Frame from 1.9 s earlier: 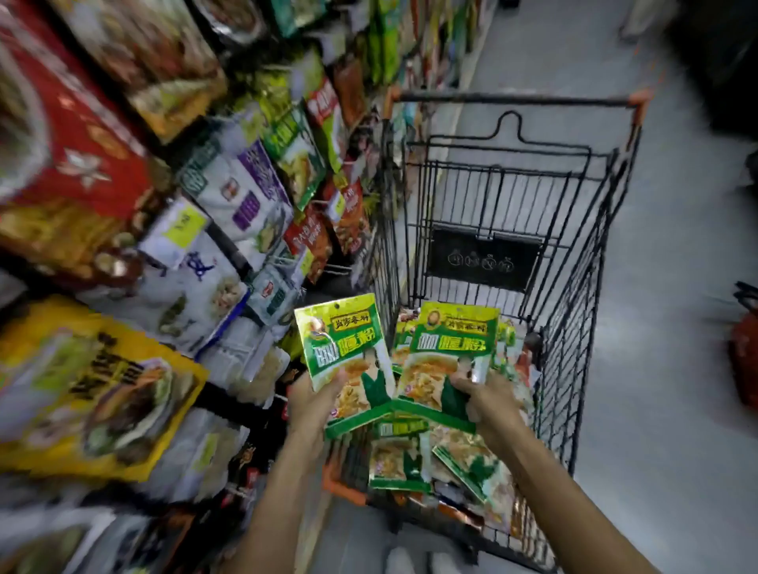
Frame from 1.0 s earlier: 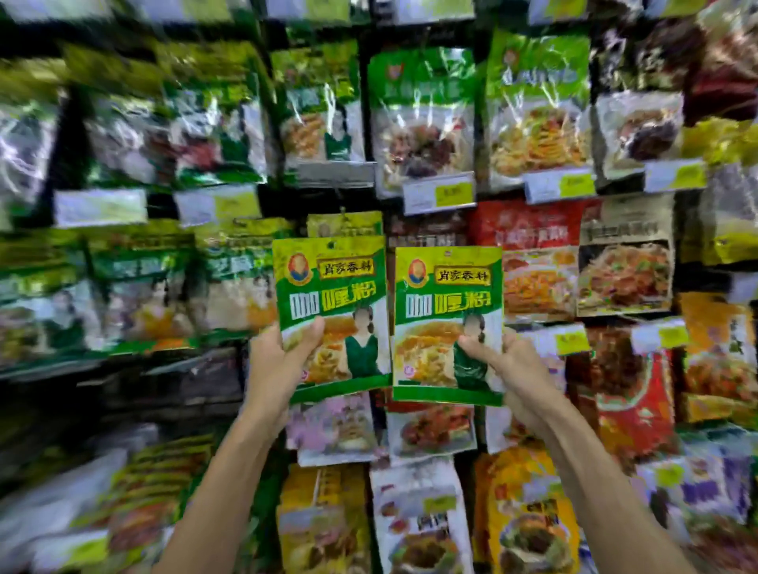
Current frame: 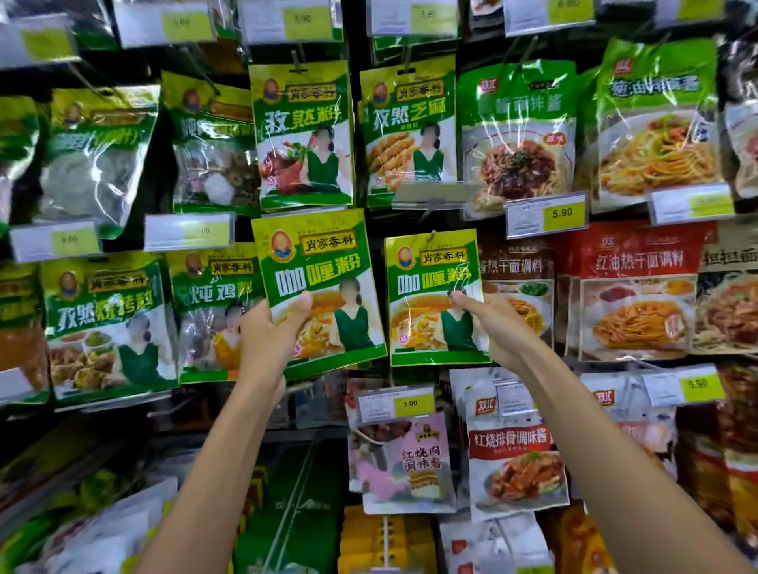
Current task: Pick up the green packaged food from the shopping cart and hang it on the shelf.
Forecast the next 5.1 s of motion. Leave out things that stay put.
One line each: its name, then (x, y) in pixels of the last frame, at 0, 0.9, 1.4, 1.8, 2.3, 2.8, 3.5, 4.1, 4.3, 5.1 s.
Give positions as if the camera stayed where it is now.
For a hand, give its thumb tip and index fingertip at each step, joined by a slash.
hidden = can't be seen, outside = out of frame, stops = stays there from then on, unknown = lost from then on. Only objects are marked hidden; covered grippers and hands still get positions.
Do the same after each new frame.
green curry powder packet: (319, 292) (432, 308) (439, 296) (433, 294) stops
left hand: (309, 290)/(305, 290) (372, 267)/(367, 265) (329, 226)/(313, 201) (327, 227)/(313, 202) (351, 244)/(344, 216) (751, 516)/(746, 507) outside outside outside outside
right hand: (448, 288)/(446, 297) (454, 285)/(450, 310) (460, 274)/(457, 299) (450, 275)/(452, 286) (479, 286)/(486, 283) outside unknown

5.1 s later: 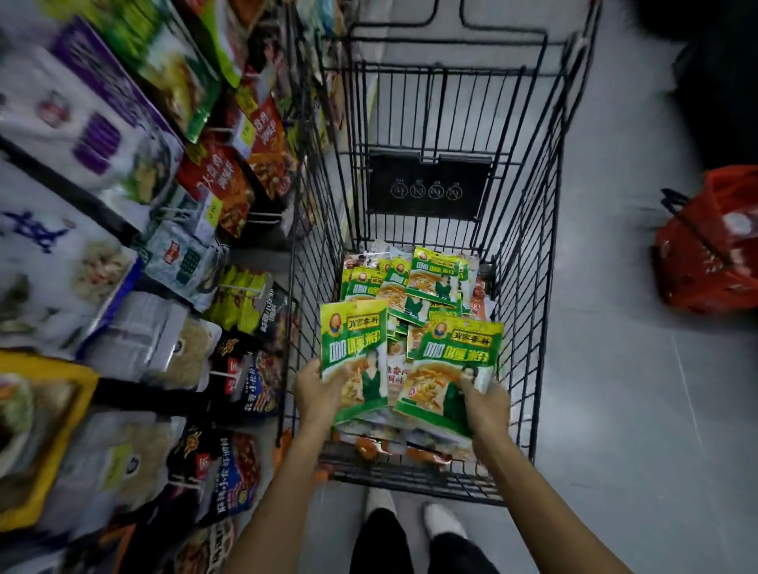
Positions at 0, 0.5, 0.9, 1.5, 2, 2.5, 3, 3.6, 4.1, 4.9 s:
green curry powder packet: (449, 373) (130, 249) hidden hidden hidden hidden hidden hidden hidden hidden
green curry powder packet: (354, 359) outside hidden hidden hidden hidden hidden hidden hidden hidden
left hand: (349, 367)/(342, 364) outside unknown
right hand: (456, 375)/(462, 374) (176, 237)/(195, 251) unknown

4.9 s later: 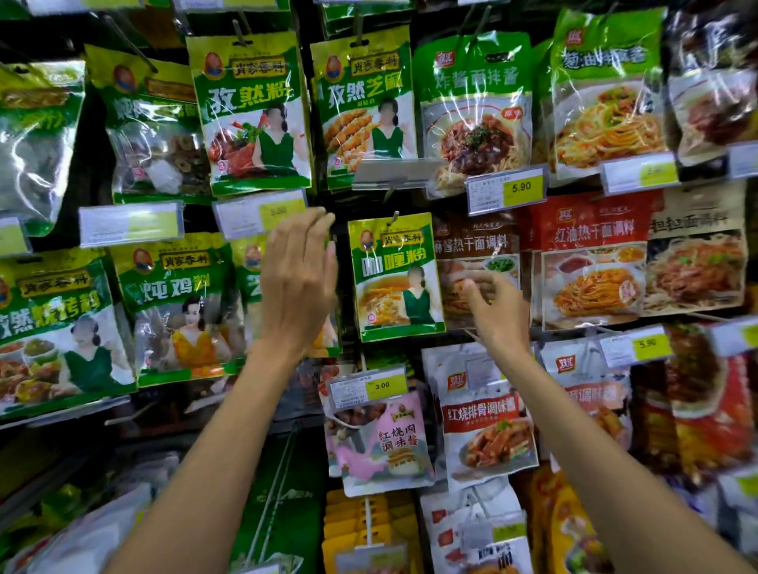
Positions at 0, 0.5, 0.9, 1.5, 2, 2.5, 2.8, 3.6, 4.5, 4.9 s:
green curry powder packet: hidden hidden outside outside outside outside outside (655, 378) (410, 280) (409, 278)
green curry powder packet: hidden hidden outside outside outside outside outside (495, 357) (280, 274) (310, 276)
left hand: (327, 240)/(323, 216) (744, 506)/(743, 512) outside outside outside outside outside (486, 357)/(478, 349) (278, 276)/(276, 277) (311, 278)/(306, 267)
right hand: (467, 277)/(465, 275) outside outside outside outside outside outside (675, 397)/(680, 422) (425, 272)/(430, 293) (420, 268)/(428, 282)

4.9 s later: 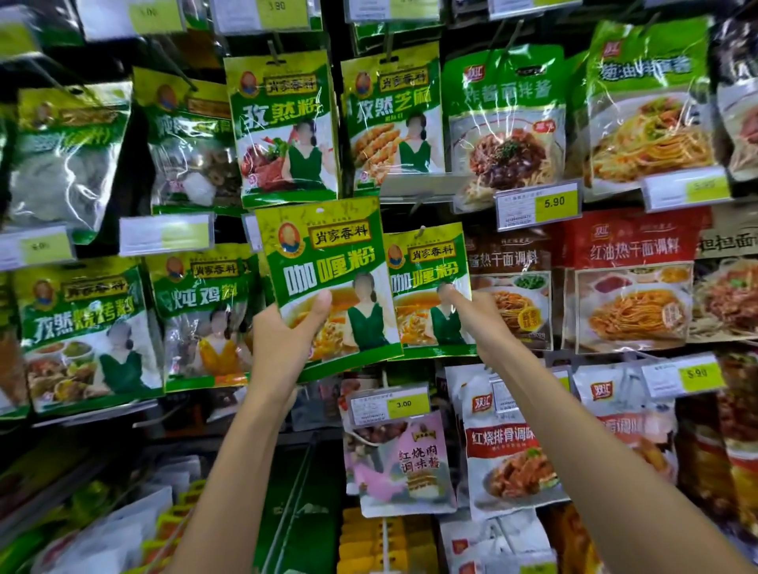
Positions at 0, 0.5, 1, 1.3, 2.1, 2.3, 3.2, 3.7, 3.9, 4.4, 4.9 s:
green curry powder packet: (328, 288) (409, 305) (440, 297) (430, 293) (429, 287) stops
left hand: (330, 290)/(325, 279) (410, 307)/(403, 316) (302, 214)/(283, 188) (309, 224)/(293, 200) (308, 231)/(295, 201) (412, 298)/(410, 277) outside outside outside outside outside
right hand: (440, 282)/(448, 296) (443, 281)/(432, 303) (474, 271)/(487, 304) (465, 268)/(474, 299) (474, 274)/(470, 280) (578, 322)/(558, 336) unknown

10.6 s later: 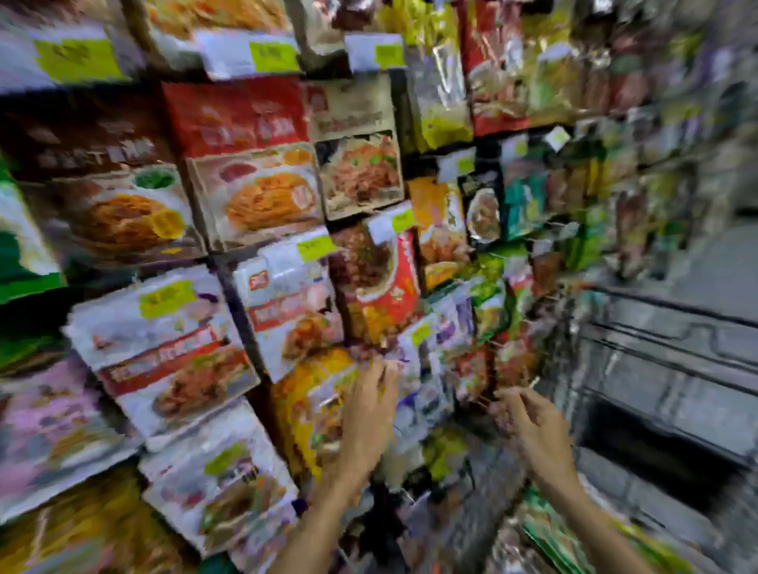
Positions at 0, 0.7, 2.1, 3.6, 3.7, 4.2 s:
green curry powder packet: hidden (641, 531) (636, 546) (66, 241) outside outside
green curry powder packet: hidden (596, 509) (584, 511) outside outside outside
left hand: (390, 367)/(403, 379) (554, 487)/(554, 497) (580, 519)/(559, 491) outside outside outside
right hand: (504, 393)/(491, 402) (663, 552)/(651, 563) (639, 569)/(645, 571) (99, 281)/(83, 265) (20, 274)/(4, 260) outside

